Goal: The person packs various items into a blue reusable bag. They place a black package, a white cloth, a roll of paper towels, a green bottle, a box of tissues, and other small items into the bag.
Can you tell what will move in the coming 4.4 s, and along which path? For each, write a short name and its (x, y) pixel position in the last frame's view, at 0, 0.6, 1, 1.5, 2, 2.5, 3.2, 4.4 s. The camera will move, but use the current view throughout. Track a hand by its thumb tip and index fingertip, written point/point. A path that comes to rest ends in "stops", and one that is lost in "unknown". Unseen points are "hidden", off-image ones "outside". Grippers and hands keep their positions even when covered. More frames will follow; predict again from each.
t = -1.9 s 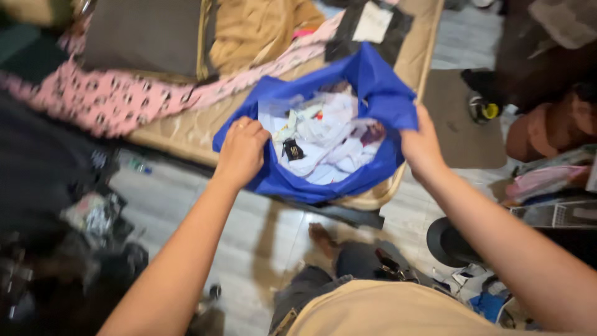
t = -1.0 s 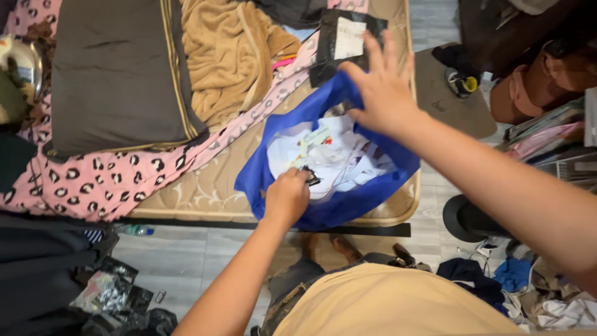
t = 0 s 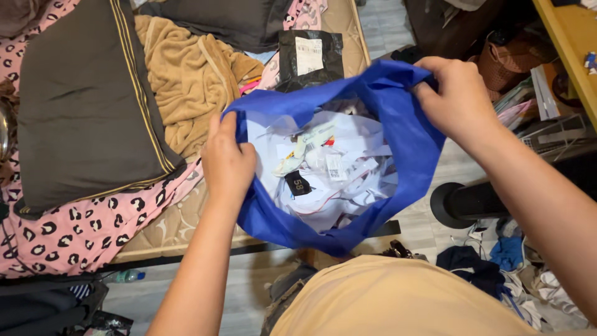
blue reusable bag: (331, 159) (316, 158) (318, 155) (309, 163) (306, 152) (304, 140) (295, 131) (298, 110)
left hand: (240, 148)/(236, 119) (241, 132)/(242, 100) (244, 133)/(247, 104) (240, 132)/(245, 113) (229, 124)/(231, 125) (231, 115)/(234, 115) (268, 104)/(267, 69) (288, 180)/(288, 161)
right hand: (416, 91)/(411, 78) (402, 75)/(406, 57) (296, 97)/(299, 105) (287, 91)/(288, 79) (349, 104)/(328, 76) (354, 95)/(329, 80) (336, 100)/(307, 52) (345, 168)/(326, 136)

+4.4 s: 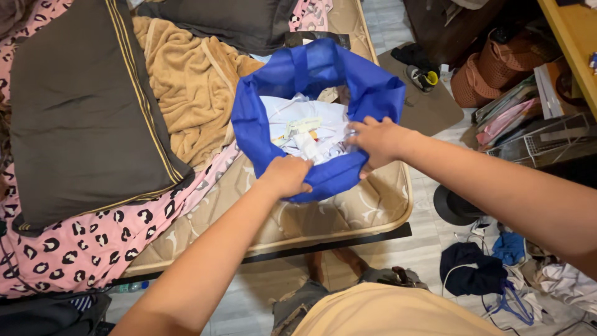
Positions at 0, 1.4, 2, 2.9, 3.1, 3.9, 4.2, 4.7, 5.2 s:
blue reusable bag: (317, 119) (326, 149) (323, 152) (380, 148) (369, 137) (366, 97) (372, 97) (357, 93) (343, 95)
left hand: (308, 191)/(306, 171) (343, 213)/(311, 196) (328, 161)/(320, 160) (363, 148)/(357, 150) (360, 141)/(355, 142) (351, 94)/(346, 100) (356, 96)/(348, 101) (337, 93)/(331, 99) (324, 99)/(322, 105)
right hand: (368, 178)/(346, 145) (380, 143)/(371, 112) (363, 159)/(361, 150) (420, 148)/(410, 144) (394, 117)/(383, 113) (371, 74)/(355, 80) (377, 79)/(358, 84) (351, 66)/(338, 73) (288, 89)/(273, 98)

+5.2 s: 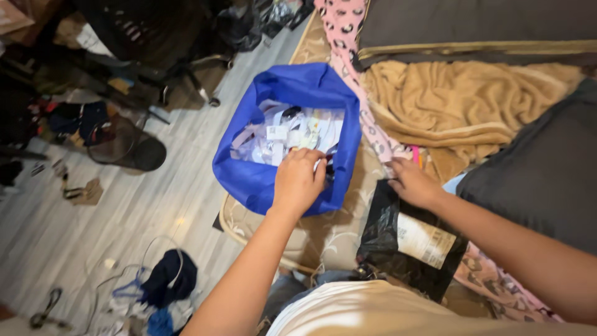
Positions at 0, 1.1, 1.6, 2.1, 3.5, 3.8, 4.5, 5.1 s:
blue reusable bag: (287, 138) (297, 135) (278, 149) (278, 149) (321, 174) (350, 185) (473, 248) (513, 255)
black mailer with white label: (414, 240) (428, 220) (386, 164) (309, 143) (326, 182) (359, 198) (444, 239) (483, 247)
left hand: (323, 162)/(322, 159) (320, 172)/(319, 169) (383, 191)/(343, 120) (304, 138)/(292, 132) (310, 187)/(313, 174) (342, 196)/(352, 183) (431, 230)/(430, 211) (462, 240)/(456, 216)
right hand: (390, 183)/(387, 162) (428, 196)/(429, 191) (360, 123)/(350, 118) (337, 101)/(321, 117) (393, 181)/(391, 139) (423, 220)/(434, 169) (582, 276)/(582, 212) outside/(592, 193)

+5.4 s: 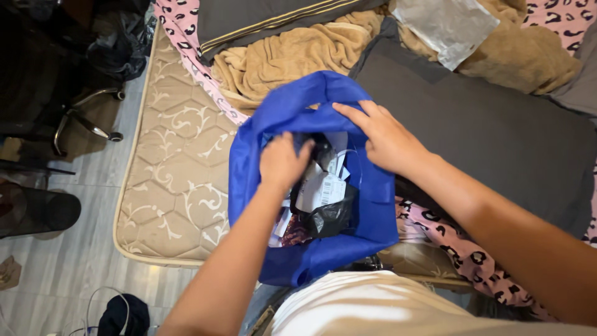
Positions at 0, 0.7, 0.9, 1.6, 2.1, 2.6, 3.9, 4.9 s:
blue reusable bag: (312, 179) (316, 172) (316, 169) (320, 165) (320, 166) (322, 168) (309, 258) (309, 258)
white translucent plastic pouch: (445, 26) (445, 26) (445, 26) (434, 16) (429, 13) (412, 23) (322, 147) (316, 180)
left hand: (312, 144)/(290, 142) (317, 123)/(304, 121) (318, 117)/(308, 113) (318, 111)/(312, 106) (315, 112)/(305, 107) (323, 115)/(309, 110) (295, 149)/(282, 136) (232, 141)/(278, 150)
right hand: (373, 144)/(335, 106) (389, 70)/(380, 75) (413, 54)/(416, 41) (454, 54)/(470, 29) (446, 56)/(462, 29) (409, 80)/(416, 45) (354, 133)/(355, 114) (376, 147)/(357, 154)

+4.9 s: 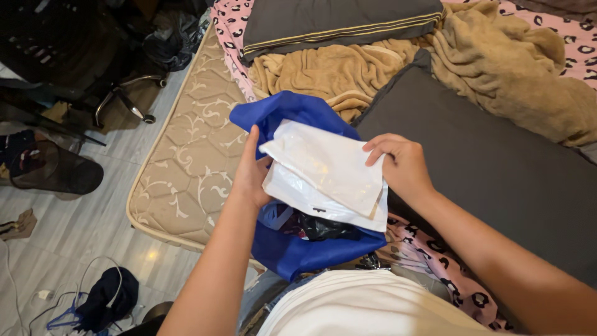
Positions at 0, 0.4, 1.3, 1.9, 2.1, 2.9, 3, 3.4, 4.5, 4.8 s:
blue reusable bag: (303, 224) (303, 224) (305, 187) (315, 185) (310, 190) (315, 188) (318, 185) (280, 189) outside outside
white translucent plastic pouch: (326, 175) (312, 181) (310, 190) (309, 175) (310, 188) (331, 181) (332, 184) (315, 184) (23, 154) (23, 154)
left hand: (256, 128)/(296, 147) (278, 161)/(282, 158) (301, 167)/(310, 157) (290, 135)/(291, 139) (302, 136)/(293, 140) (313, 212)/(329, 175) (319, 210)/(327, 169) (298, 195)/(291, 156) outside outside
right hand: (390, 159)/(370, 162) (349, 140)/(312, 136) (343, 137)/(331, 126) (380, 122)/(373, 108) (370, 126)/(360, 111) (349, 117)/(336, 110) (345, 120)/(330, 112) (295, 125)/(285, 102) outside outside

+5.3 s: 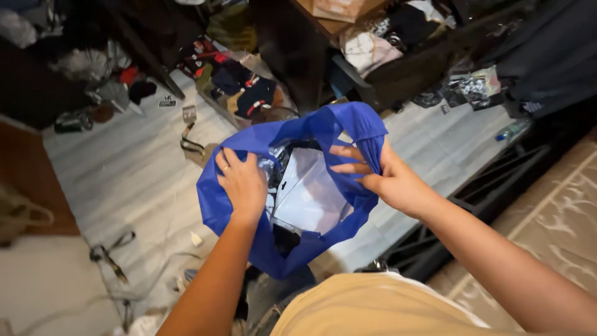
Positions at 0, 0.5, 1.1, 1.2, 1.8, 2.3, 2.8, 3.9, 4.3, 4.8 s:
blue reusable bag: (294, 187) (248, 103) (276, 87) (276, 89) (274, 80) (279, 78) (283, 80) (265, 23) outside outside
red and silver snack wrapper: hidden hidden outside outside outside outside outside (284, 63) (286, 70) (276, 32)
left hand: (258, 169)/(252, 150) (219, 106)/(228, 87) (255, 87)/(269, 72) (255, 85)/(270, 73) (249, 54)/(260, 50) (270, 47)/(283, 42) outside (283, 64)/(286, 63) (286, 75)/(289, 76) (279, 12)/(287, 14)
right hand: (368, 182)/(350, 130) (297, 112)/(300, 78) (312, 121)/(328, 93) (310, 125)/(329, 102) (300, 110)/(328, 92) (303, 107)/(333, 90) (309, 103)/(338, 88) (280, 49)/(308, 28) outside outside

